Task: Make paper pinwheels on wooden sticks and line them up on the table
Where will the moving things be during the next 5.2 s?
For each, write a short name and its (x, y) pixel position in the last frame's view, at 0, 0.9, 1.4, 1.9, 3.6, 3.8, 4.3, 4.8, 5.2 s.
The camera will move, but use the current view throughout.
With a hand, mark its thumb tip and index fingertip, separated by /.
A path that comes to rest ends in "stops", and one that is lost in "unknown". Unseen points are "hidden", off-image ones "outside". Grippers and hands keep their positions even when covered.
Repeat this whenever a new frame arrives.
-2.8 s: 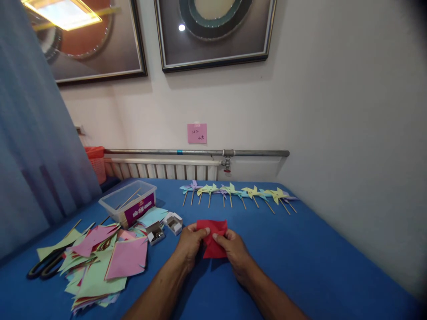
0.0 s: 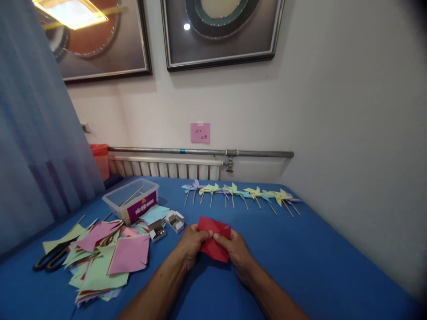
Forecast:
red pinwheel paper: (214, 238) (216, 239) (226, 232) (228, 229) (222, 231) (223, 231) (226, 230) (216, 235) (214, 236)
left hand: (217, 233)/(213, 233) (217, 230)/(208, 235) (212, 231)/(214, 223) (216, 235)/(221, 237) (209, 234)/(212, 239) (210, 235)/(213, 240) (207, 226)/(209, 231) (217, 229)/(212, 233) (217, 232)/(212, 233)
right hand: (212, 232)/(210, 229) (214, 233)/(211, 231) (224, 225)/(223, 226) (223, 224)/(222, 224) (218, 227)/(218, 226) (219, 227)/(219, 225) (222, 224)/(223, 222) (213, 231)/(215, 233) (212, 233)/(213, 234)

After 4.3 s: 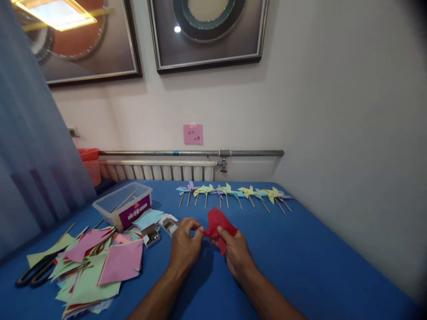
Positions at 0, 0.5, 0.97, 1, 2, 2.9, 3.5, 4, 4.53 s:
red pinwheel paper: (220, 229) (209, 235) (208, 236) (207, 236) (203, 233) (204, 233) (207, 235) stops
left hand: (200, 226)/(202, 231) (210, 229)/(205, 234) (210, 233)/(206, 234) (210, 232)/(205, 233) (204, 229)/(200, 228) (206, 228)/(202, 229) (210, 233)/(206, 234) stops
right hand: (215, 224)/(217, 221) (206, 232)/(209, 233) (205, 234)/(207, 235) (205, 233)/(207, 234) (204, 236)/(210, 228) (212, 224)/(206, 235) (205, 229)/(203, 234) (207, 229)/(210, 242) (209, 229)/(210, 237)

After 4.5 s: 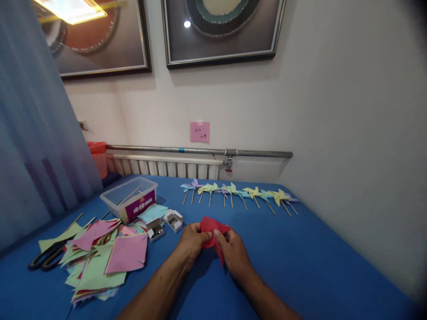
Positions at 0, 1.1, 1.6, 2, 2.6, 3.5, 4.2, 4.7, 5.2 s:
right hand: (214, 228)/(215, 236) (218, 232)/(213, 234) (214, 229)/(220, 223) (212, 230)/(213, 232) (215, 225)/(212, 229) (211, 234)/(215, 243) (210, 235)/(212, 242) (216, 227)/(213, 233) (219, 224)/(218, 233)

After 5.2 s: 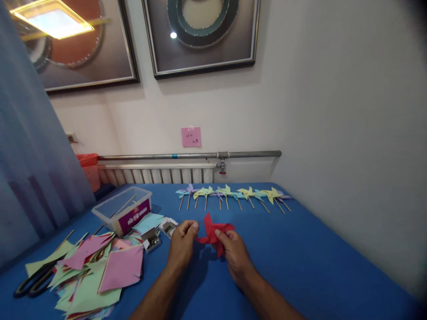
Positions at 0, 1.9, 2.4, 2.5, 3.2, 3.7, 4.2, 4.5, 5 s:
left hand: (199, 222)/(202, 228) (209, 234)/(206, 234) (198, 228)/(196, 228) (185, 222)/(187, 224) (154, 237)/(156, 237) (150, 235)/(153, 239) (149, 230)/(153, 234) (142, 228)/(146, 229) (191, 235)/(195, 238)

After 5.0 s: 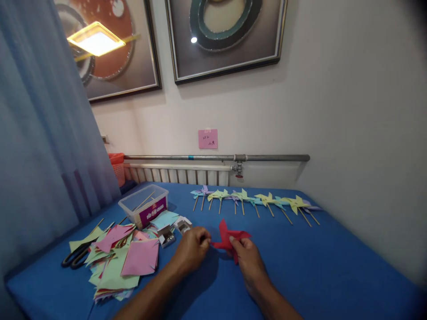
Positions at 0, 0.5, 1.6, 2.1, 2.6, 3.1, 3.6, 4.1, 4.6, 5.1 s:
left hand: (204, 236)/(208, 240) (211, 237)/(211, 242) (207, 237)/(209, 239) (225, 238)/(224, 241) (226, 240)/(227, 243) (224, 239)/(225, 244) (223, 240)/(223, 245) (220, 239)/(221, 244) stops

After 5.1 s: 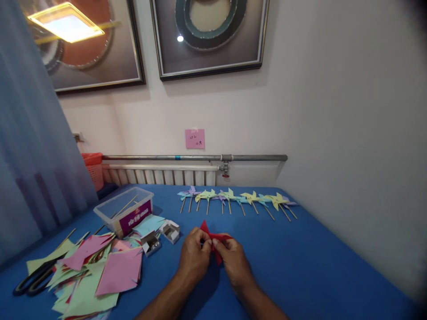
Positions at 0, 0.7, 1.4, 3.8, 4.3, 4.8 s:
left hand: (207, 240)/(210, 246) (210, 233)/(205, 235) (215, 241)/(212, 241) unknown

